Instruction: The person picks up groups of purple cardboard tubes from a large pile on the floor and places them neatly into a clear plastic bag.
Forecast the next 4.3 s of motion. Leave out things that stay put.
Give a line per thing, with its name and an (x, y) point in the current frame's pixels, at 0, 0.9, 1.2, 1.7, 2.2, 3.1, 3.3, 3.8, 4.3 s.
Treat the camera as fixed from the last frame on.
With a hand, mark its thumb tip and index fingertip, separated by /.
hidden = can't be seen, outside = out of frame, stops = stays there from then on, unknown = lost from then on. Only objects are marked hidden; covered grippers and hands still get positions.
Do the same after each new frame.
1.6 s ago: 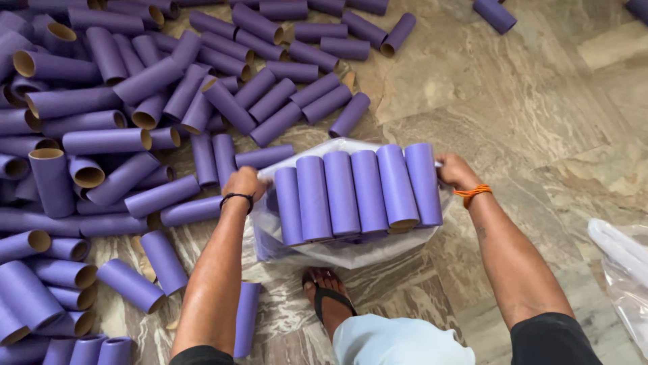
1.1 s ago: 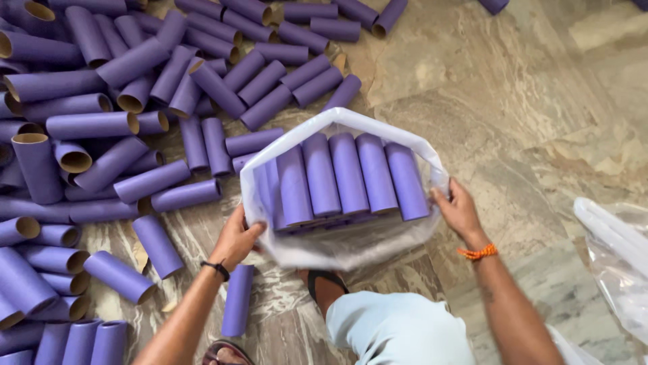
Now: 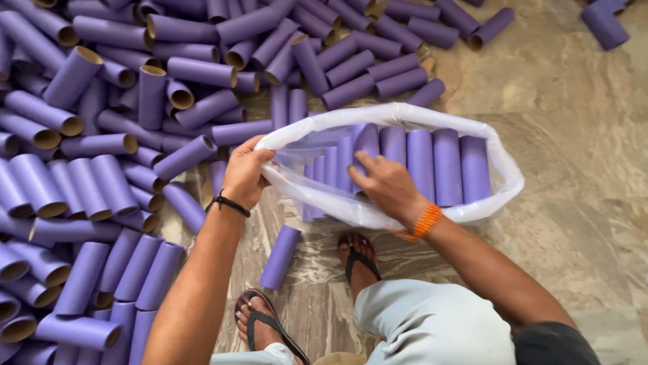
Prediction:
clear plastic bag: (387, 167) (409, 168) (406, 165) (413, 155) stops
purple cardboard tube: (280, 258) (280, 258) (280, 258) (317, 262) (231, 322) (212, 329) (225, 321) (246, 323) hidden
purple cardboard tube: hidden hidden (268, 239) (268, 239) (294, 199) (432, 189) (438, 178) (255, 189) hidden
left hand: (280, 155)/(284, 138) (286, 151)/(289, 133) (289, 149)/(291, 133) (300, 292)/(320, 277) (211, 351)/(221, 324) (212, 350)/(204, 347) (228, 340)/(219, 336) (245, 355)/(233, 348) (241, 346)/(241, 334)
right hand: (358, 184)/(346, 167) (376, 206)/(364, 167) (351, 195)/(341, 185) (331, 261)/(318, 243) (311, 228)/(297, 204) (397, 149)/(400, 141) (403, 150)/(409, 141) (310, 203)/(311, 190) outside

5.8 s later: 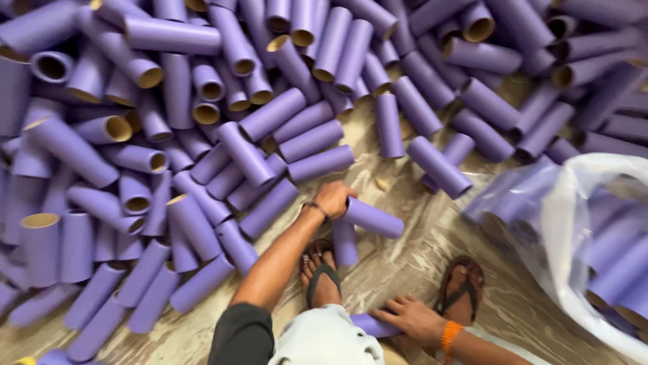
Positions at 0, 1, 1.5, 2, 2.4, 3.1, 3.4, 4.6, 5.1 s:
clear plastic bag: (577, 248) (577, 248) (577, 248) (577, 248) (577, 248) (577, 248) (577, 248) (547, 244) (604, 233)
bunch of purple cardboard tubes: (373, 218) (275, 205) (241, 199) (241, 190) (262, 194) (275, 197) (317, 176) (641, 205) (641, 205)
bunch of purple cardboard tubes: (373, 324) (431, 144) (392, 112) (313, 140) (383, 90) (396, 25) outside outside outside
left hand: (343, 202)/(353, 198) (262, 225)/(265, 212) (217, 218)/(222, 209) (213, 210)/(217, 200) (253, 222)/(256, 211) (285, 207)/(296, 200) (285, 196)/(295, 170) (570, 137)/(543, 137) (624, 131)/(613, 140)
right hand: (403, 335)/(375, 307) (440, 162)/(444, 156) (396, 135)/(379, 133) (336, 139)/(329, 136) (367, 127)/(376, 107) (435, 32)/(436, 9) outside outside outside

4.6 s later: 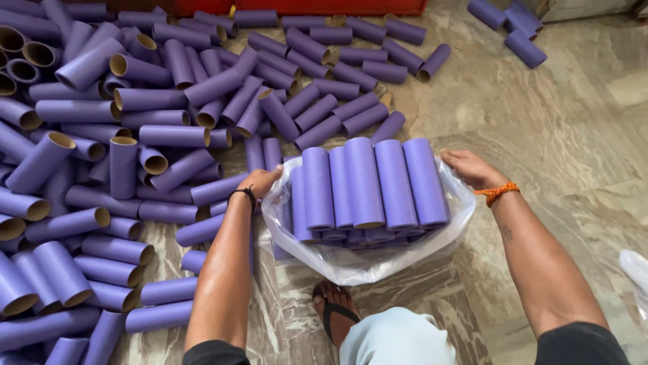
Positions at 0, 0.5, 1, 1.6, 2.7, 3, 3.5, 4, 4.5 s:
clear plastic bag: (367, 213) (360, 191) (361, 177) (360, 171) (363, 181) (367, 190) (383, 180) (404, 173) (378, 171)
bunch of purple cardboard tubes: (326, 188) (326, 188) (326, 188) (335, 167) (337, 167) (339, 179) hidden hidden hidden
bunch of purple cardboard tubes: (397, 182) (397, 182) (397, 182) (409, 159) (428, 178) (411, 181) hidden hidden hidden
left hand: (281, 169)/(274, 179) (259, 173)/(267, 176) (252, 183)/(249, 177) (422, 197)/(445, 161) (413, 193)/(423, 174) (478, 222)/(485, 190) (250, 203)/(249, 188) (252, 209)/(243, 179) outside
right hand: (443, 156)/(436, 159) (476, 168)/(467, 164) (512, 171)/(517, 162) (508, 182)/(500, 171) (530, 190)/(519, 170) (505, 202)/(517, 177) (336, 238)/(315, 206) (278, 215)/(278, 202) (253, 292)/(218, 301)

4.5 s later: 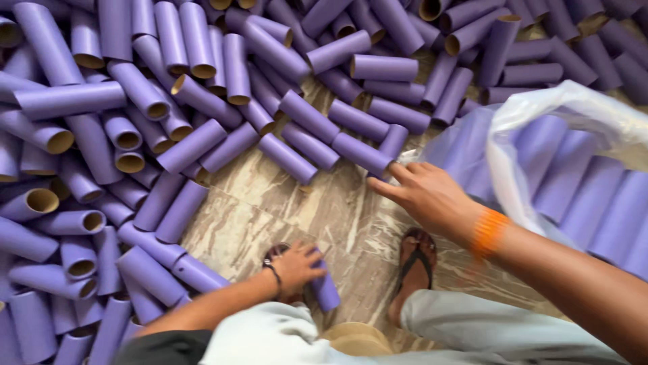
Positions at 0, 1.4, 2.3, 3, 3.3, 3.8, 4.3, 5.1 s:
bunch of purple cardboard tubes: (322, 282) (308, 172) (211, 177) (257, 169) (244, 138) (251, 166) (356, 135) outside
bunch of purple cardboard tubes: hidden (326, 119) (284, 101) (267, 64) (261, 27) (325, 160) (624, 200) outside
left hand: (313, 276)/(330, 267) (281, 171)/(296, 152) (191, 194)/(189, 182) (234, 184)/(235, 178) (218, 157)/(220, 146) (260, 177)/(268, 175) (302, 197)/(324, 172) (546, 121)/(542, 94)
right hand: (409, 196)/(376, 179) (350, 126)/(337, 129) (306, 119)/(307, 110) (283, 97)/(281, 75) (281, 59)/(283, 36) (337, 167)/(331, 163) (628, 279)/outside outside

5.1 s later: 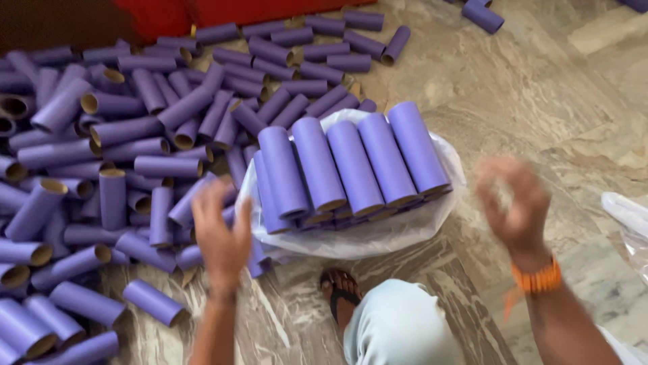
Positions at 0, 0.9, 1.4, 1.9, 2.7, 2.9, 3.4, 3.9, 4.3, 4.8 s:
clear plastic bag: (349, 193) (347, 195) (359, 207) (334, 175) (357, 168) (362, 174) (383, 184) (351, 180) (271, 232) (271, 232)
bunch of purple cardboard tubes: hidden hidden hidden hidden hidden hidden hidden hidden outside (237, 358)
left hand: (259, 204)/(240, 191) (245, 218)/(252, 203) (247, 193)/(253, 196) (301, 159)/(302, 139) (466, 165)/(459, 156) (466, 165)/(459, 142) (269, 194)/(269, 188) (204, 184)/(206, 173) (175, 327)/(160, 304) (213, 360)/(194, 349)
right hand: (466, 185)/(469, 166) (459, 171)/(447, 172) (458, 147)/(444, 148) (496, 126)/(496, 104) (493, 133)/(497, 111) (485, 135)/(488, 112) (394, 190)/(380, 159) (256, 253)/(238, 224) (279, 288)/(255, 282) (279, 340)/(260, 325)

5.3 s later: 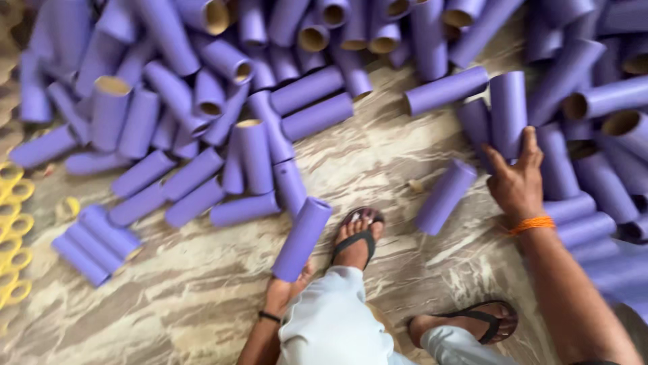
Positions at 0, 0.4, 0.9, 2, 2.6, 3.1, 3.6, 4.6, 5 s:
bunch of purple cardboard tubes: (302, 239) (308, 216) (254, 216) (249, 178) (263, 170) (333, 116) (338, 126) outside outside
bunch of purple cardboard tubes: (498, 117) (471, 126) (359, 141) (346, 142) (482, 114) outside outside outside outside
left hand: (297, 258)/(302, 251) (294, 239)/(289, 231) (231, 227)/(235, 217) (238, 201)/(243, 192) (242, 191)/(243, 180) (342, 142)/(353, 138) (347, 137)/(358, 135) outside outside
right hand: (498, 177)/(485, 147) (484, 163)/(478, 151) (388, 129)/(379, 124) (375, 149)/(357, 150) (493, 156)/(487, 141) (512, 4)/outside outside outside outside

